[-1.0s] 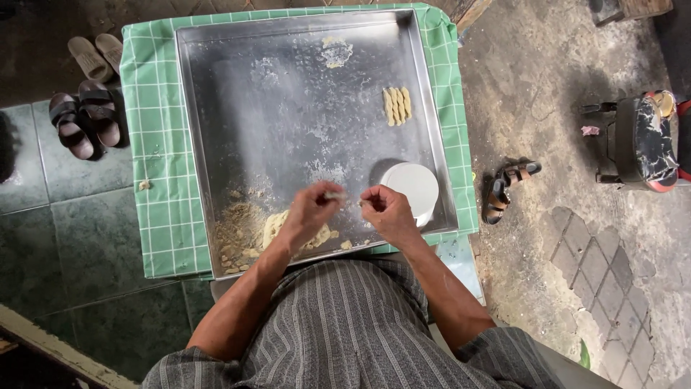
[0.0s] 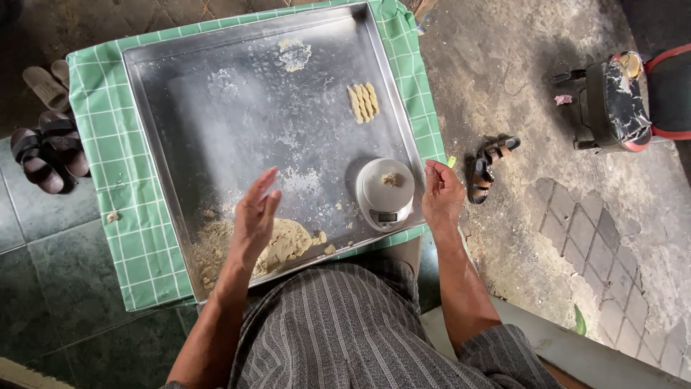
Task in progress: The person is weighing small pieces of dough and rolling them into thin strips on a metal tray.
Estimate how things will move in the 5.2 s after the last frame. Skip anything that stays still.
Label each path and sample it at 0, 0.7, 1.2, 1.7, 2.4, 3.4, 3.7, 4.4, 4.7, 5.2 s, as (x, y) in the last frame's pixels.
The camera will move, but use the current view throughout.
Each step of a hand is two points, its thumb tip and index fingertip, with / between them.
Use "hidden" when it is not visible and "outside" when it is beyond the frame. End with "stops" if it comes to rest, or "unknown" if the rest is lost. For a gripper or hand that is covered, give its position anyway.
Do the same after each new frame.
small piece of pale dough: (390, 179) (323, 206) (314, 213) (302, 209) (294, 208) (292, 197) (290, 187) (292, 189) (286, 184) (287, 193)
left hand: (280, 191)/(278, 170) (321, 207)/(321, 203) (305, 213)/(313, 222) (296, 219)/(297, 215) (283, 218)/(299, 233) (291, 204)/(291, 196) (278, 191)/(289, 181) (282, 194)/(285, 187) (275, 189)/(283, 188) (274, 194)/(281, 197)
right hand: (430, 168)/(426, 163) (320, 214)/(330, 201) (310, 216)/(313, 213) (301, 215)/(300, 213) (294, 219)/(289, 210) (292, 192)/(295, 206) (284, 197)/(288, 194) (284, 185)/(290, 181) (288, 177)/(285, 178) (285, 186)/(288, 178)

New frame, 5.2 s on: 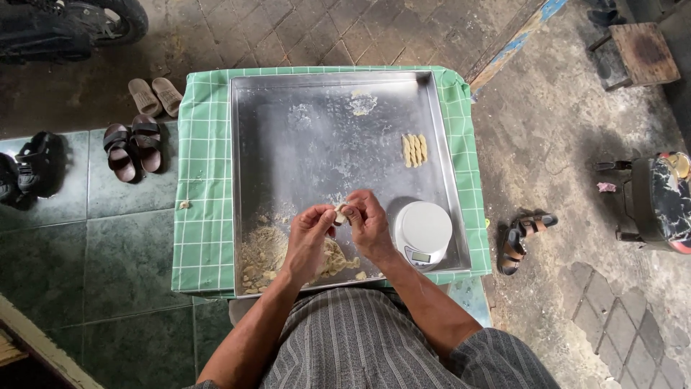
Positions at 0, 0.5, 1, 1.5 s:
small piece of pale dough: (340, 214) (339, 215) (347, 229) (352, 232)
left hand: (333, 210)/(337, 214) (337, 218)/(343, 224) (344, 233)/(346, 232) (345, 231)/(351, 238)
right hand: (344, 205)/(346, 200) (345, 215)/(345, 220) (353, 224)/(351, 229) (353, 232)/(355, 231)

